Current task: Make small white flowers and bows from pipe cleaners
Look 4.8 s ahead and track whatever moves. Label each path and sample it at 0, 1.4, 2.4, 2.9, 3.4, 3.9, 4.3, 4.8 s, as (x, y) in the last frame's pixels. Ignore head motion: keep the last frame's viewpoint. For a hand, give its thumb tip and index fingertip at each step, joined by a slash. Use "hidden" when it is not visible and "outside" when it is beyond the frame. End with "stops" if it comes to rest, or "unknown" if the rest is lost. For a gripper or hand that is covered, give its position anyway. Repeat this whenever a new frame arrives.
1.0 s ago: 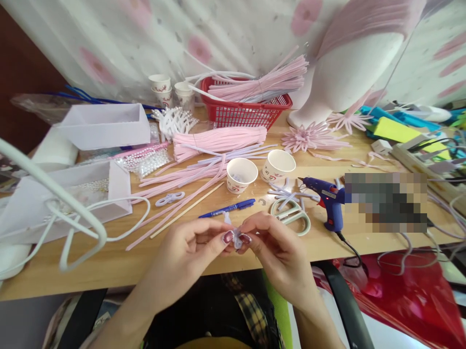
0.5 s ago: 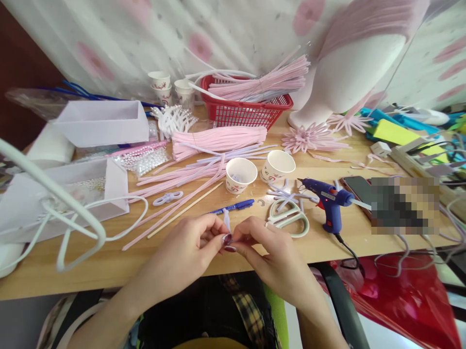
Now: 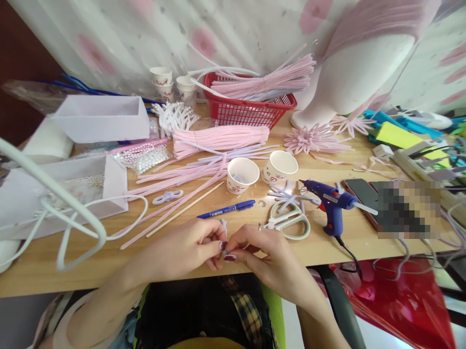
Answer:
small white pipe cleaner flower: (224, 248) (231, 252) (234, 257) (231, 243) (230, 231) (231, 255) (230, 230) (228, 244)
left hand: (228, 245)/(222, 253) (218, 251)/(228, 263) (218, 247)/(236, 255) (222, 244)/(218, 243) (228, 230)/(227, 240) (242, 249)/(233, 258) (227, 228)/(229, 238) (229, 242)/(230, 255)
right hand: (231, 250)/(229, 257) (230, 252)/(236, 250) (234, 263)/(234, 256) (237, 241)/(228, 238) (234, 230)/(231, 241) (235, 235)/(237, 249) (242, 224)/(240, 244) (229, 229)/(235, 255)

